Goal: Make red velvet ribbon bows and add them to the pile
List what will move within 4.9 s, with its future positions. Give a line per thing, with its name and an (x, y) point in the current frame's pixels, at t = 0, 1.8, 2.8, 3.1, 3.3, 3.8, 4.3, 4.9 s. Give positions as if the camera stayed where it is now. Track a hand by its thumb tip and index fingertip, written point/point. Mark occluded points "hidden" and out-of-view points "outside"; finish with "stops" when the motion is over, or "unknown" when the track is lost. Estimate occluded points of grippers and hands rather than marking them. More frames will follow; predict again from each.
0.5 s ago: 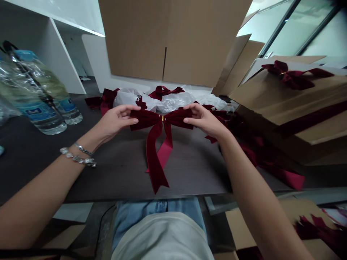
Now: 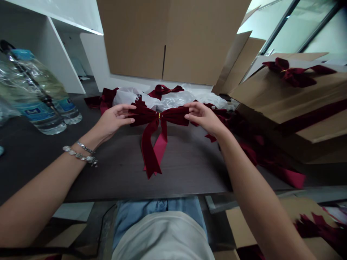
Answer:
red velvet bow with long tails and gold tie: (159, 116) (153, 118) (153, 173) (148, 147) (149, 148) (157, 155) (157, 146) (157, 147)
left hand: (136, 120)/(136, 108) (120, 98)/(121, 113) (82, 148)/(93, 150) unknown
right hand: (185, 118)/(183, 107) (181, 99)/(179, 112) (208, 144)/(207, 165) (184, 130)/(184, 143) (177, 138)/(184, 146) (179, 152)/(175, 150) (180, 142)/(180, 143) (182, 146)/(185, 148)

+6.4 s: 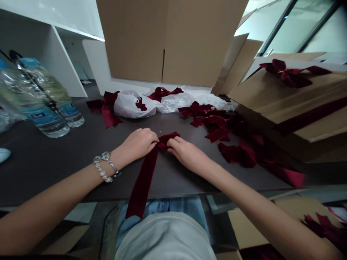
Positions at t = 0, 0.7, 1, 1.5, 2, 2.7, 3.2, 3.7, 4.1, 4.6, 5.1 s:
red velvet bow with long tails and gold tie: (162, 144) (157, 139) (155, 139) stops
short red velvet ribbon piece: hidden hidden hidden hidden (140, 105) (140, 98) (146, 125) (151, 126) stops
left hand: (157, 143)/(160, 143) (154, 144)/(159, 134) (138, 141)/(148, 140) (157, 142)/(159, 129) (157, 140)/(158, 136) (157, 134)/(156, 123) (147, 120)/(149, 118) (155, 128)/(153, 125) (155, 129)/(153, 125) (154, 126)/(153, 124) (154, 126)/(152, 123)
right hand: (169, 148)/(168, 149) (153, 141)/(156, 137) (158, 141)/(156, 139) (157, 141)/(156, 138) (150, 110)/(147, 112) (148, 95)/(144, 96) (154, 127)/(153, 127) (155, 126)/(156, 122) stops

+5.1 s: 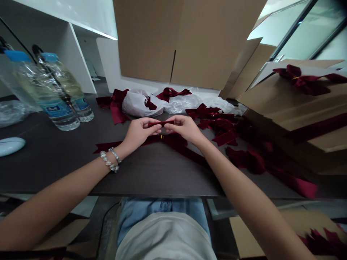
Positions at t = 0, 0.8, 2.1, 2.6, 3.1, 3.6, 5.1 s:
red velvet bow with long tails and gold tie: (162, 139) (162, 139) (162, 139) (163, 138) (163, 124) (162, 125) (158, 125)
short red velvet ribbon piece: (162, 124) (163, 123) (162, 136) (161, 136) (161, 124) (160, 124) (155, 122)
left hand: (164, 125)/(161, 123) (158, 123)/(160, 122) (160, 141)/(162, 142) (161, 145)/(162, 144) (161, 130)/(161, 126) (162, 128)/(161, 120) (161, 125)/(158, 122)
right hand: (165, 126)/(164, 124) (167, 121)/(165, 121) (162, 132)/(161, 131) (164, 132)/(162, 137) (164, 124)/(167, 125) (162, 124)/(167, 124) (161, 124)/(159, 123)

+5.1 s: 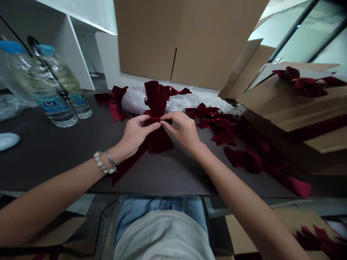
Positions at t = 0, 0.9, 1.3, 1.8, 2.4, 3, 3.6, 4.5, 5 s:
red velvet bow with long tails and gold tie: (159, 123) (160, 125) (161, 126) (160, 126) (157, 132) (157, 133) (156, 134) (156, 132) (156, 126)
short red velvet ribbon piece: (156, 120) (156, 122) (157, 121) (156, 122) (156, 129) (157, 129) (157, 130) (155, 129) (152, 121)
left hand: (161, 123)/(158, 120) (162, 126)/(157, 123) (163, 131)/(160, 122) (162, 131)/(158, 123) (160, 135)/(157, 129) (162, 137)/(157, 131) (160, 139)/(157, 134) (160, 135)/(156, 131) (159, 128)/(155, 125)
right hand: (161, 122)/(160, 121) (162, 123)/(161, 125) (181, 110)/(180, 110) (167, 124)/(164, 122) (160, 130)/(162, 130) (160, 131)/(162, 132) (161, 133)/(161, 134) (161, 132)/(161, 132) (160, 128)/(160, 124)

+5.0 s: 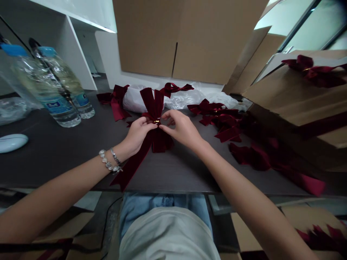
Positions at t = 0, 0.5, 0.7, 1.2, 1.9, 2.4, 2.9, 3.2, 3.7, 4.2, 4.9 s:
red velvet bow with long tails and gold tie: (157, 123) (157, 121) (157, 120) (157, 119) (158, 120) (156, 118) (153, 123) (153, 122) (152, 124) (150, 124) (150, 127)
left hand: (160, 125)/(156, 123) (159, 120)/(155, 121) (158, 119)/(155, 119) (159, 119)/(156, 119) (159, 120)/(155, 121) (158, 118)/(156, 116) (153, 120)/(155, 121) (153, 119)/(157, 117) (153, 123)/(162, 118) (148, 109)/(166, 117) (149, 110)/(160, 123)
right hand: (161, 126)/(161, 121) (159, 124)/(161, 119) (159, 122)/(160, 118) (159, 120)/(159, 117) (159, 121)/(161, 122) (162, 119)/(160, 117) (158, 122)/(156, 120) (156, 121)/(158, 116) (157, 123)/(154, 120) (153, 124)/(153, 122) (153, 125)/(151, 125)

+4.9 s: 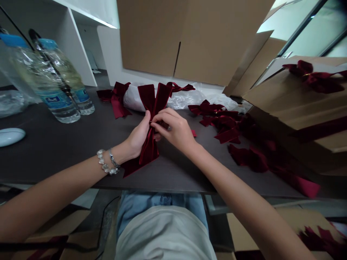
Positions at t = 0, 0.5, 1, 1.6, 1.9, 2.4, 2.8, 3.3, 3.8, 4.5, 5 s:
left hand: (150, 108)/(161, 122) (152, 110)/(159, 125) (149, 106)/(164, 112) (151, 112)/(160, 122) (152, 112)/(158, 126) (154, 112)/(158, 127) (154, 109)/(160, 124) (150, 109)/(156, 128) stops

